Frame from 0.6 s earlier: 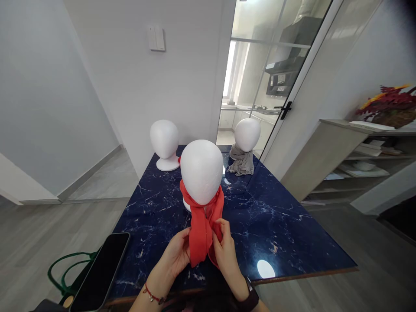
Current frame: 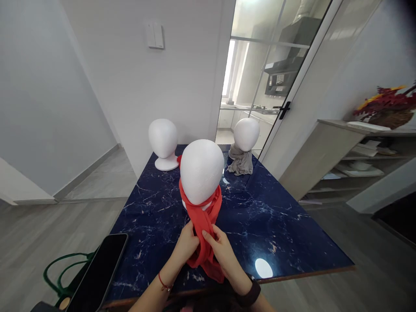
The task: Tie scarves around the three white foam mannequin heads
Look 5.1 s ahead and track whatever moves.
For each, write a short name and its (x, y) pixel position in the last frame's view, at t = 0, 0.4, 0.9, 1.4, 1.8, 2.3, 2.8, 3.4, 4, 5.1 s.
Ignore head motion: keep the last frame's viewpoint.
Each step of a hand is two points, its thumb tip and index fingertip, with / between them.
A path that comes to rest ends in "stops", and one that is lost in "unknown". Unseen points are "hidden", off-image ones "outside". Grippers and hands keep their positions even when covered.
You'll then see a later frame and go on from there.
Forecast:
coral red scarf: (203, 220) (201, 219) (202, 214) (203, 214) (203, 212) (201, 212) (204, 213) (203, 215) (205, 216) (206, 211)
left hand: (204, 235)/(207, 221) (193, 222)/(192, 213) (187, 212)/(183, 200) (189, 213)/(192, 196) (189, 204)/(191, 203) (194, 210)/(194, 208) (198, 210)/(195, 211) (190, 209)/(186, 211) (200, 230)/(197, 224) (204, 219)/(210, 216)
right hand: (204, 230)/(200, 225) (210, 226)/(207, 227) (215, 217)/(217, 213) (214, 220)/(217, 202) (214, 211)/(215, 206) (209, 213)/(211, 210) (216, 190)/(213, 193) (218, 190)/(216, 192) (219, 202)/(226, 200) (216, 207)/(211, 207)

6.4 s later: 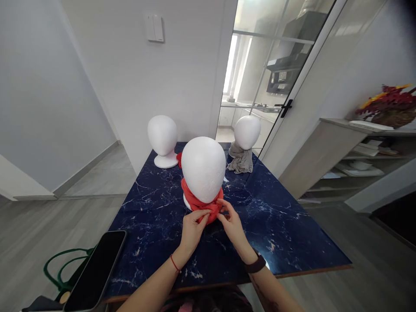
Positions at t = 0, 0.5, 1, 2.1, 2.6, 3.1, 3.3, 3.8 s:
left hand: (209, 214)/(213, 211) (205, 215)/(198, 216) (204, 222)/(207, 231) (198, 232)/(207, 228) (204, 222)/(207, 236) (201, 224)/(210, 224) (201, 222)/(210, 222) (192, 215)/(195, 218)
right hand: (218, 214)/(218, 201) (219, 210)/(222, 210) (220, 213)/(218, 214) (226, 196)/(233, 193) (217, 234)/(216, 228) (205, 218)/(204, 219) (202, 225)/(203, 220) (210, 216)/(217, 208)

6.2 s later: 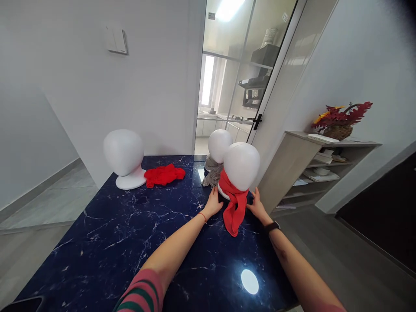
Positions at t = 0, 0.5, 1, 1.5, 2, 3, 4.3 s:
white foam mannequin head: (125, 156) (125, 156) (125, 156) (125, 156) (125, 156) (125, 158) (160, 187)
left hand: (221, 205)/(220, 187) (178, 225)/(187, 214) (162, 222)/(167, 221) (163, 223)/(166, 225) (159, 226)/(161, 228) (137, 178)/(120, 172) unknown
right hand: (243, 201)/(253, 189) (182, 236)/(179, 225) (167, 220)/(164, 219) (166, 223)/(162, 223) (162, 230)/(157, 228) (151, 237)/(149, 240) (183, 210)/(186, 200)

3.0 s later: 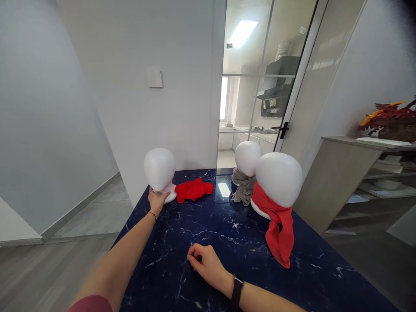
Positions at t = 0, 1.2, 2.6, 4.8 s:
white foam mannequin head: (160, 172) (197, 201) (196, 203) (196, 204)
bright red scarf: (193, 189) (193, 189) (193, 189) (229, 212)
right hand: (190, 256)/(188, 260) (221, 228)/(222, 217) (212, 223)/(207, 220) (231, 211)/(230, 213)

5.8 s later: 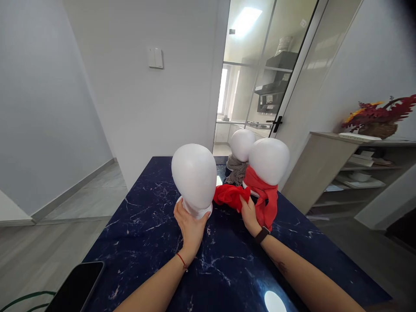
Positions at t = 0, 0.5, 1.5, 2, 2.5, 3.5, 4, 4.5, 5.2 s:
white foam mannequin head: (194, 179) (193, 176) (185, 176) stops
bright red scarf: (231, 196) (234, 204) (238, 220) (239, 219) (241, 224) (237, 224) (219, 222) (240, 231) (229, 251)
left hand: (204, 211)/(185, 199) (198, 205)/(182, 190) (192, 207)/(179, 193) (197, 218)/(182, 208) (217, 236)/(226, 220) (224, 240)/(224, 240) unknown
right hand: (240, 195)/(238, 194) (248, 194)/(245, 191) (248, 190)/(253, 201) (258, 188)/(257, 183) (233, 207)/(231, 199) (218, 256)/(215, 236) (232, 210)/(229, 199) (254, 193)/(250, 195) (264, 240)/(257, 231)

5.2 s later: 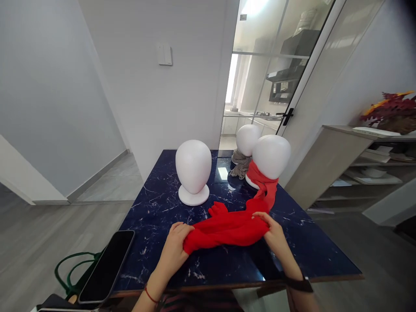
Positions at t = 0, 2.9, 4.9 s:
bright red scarf: (228, 230) (186, 190) (201, 120)
left hand: (192, 242)/(198, 236) (111, 218)/(112, 216) unknown
right hand: (257, 223)/(252, 216) (261, 176)/(256, 170) (229, 115)/(224, 116)

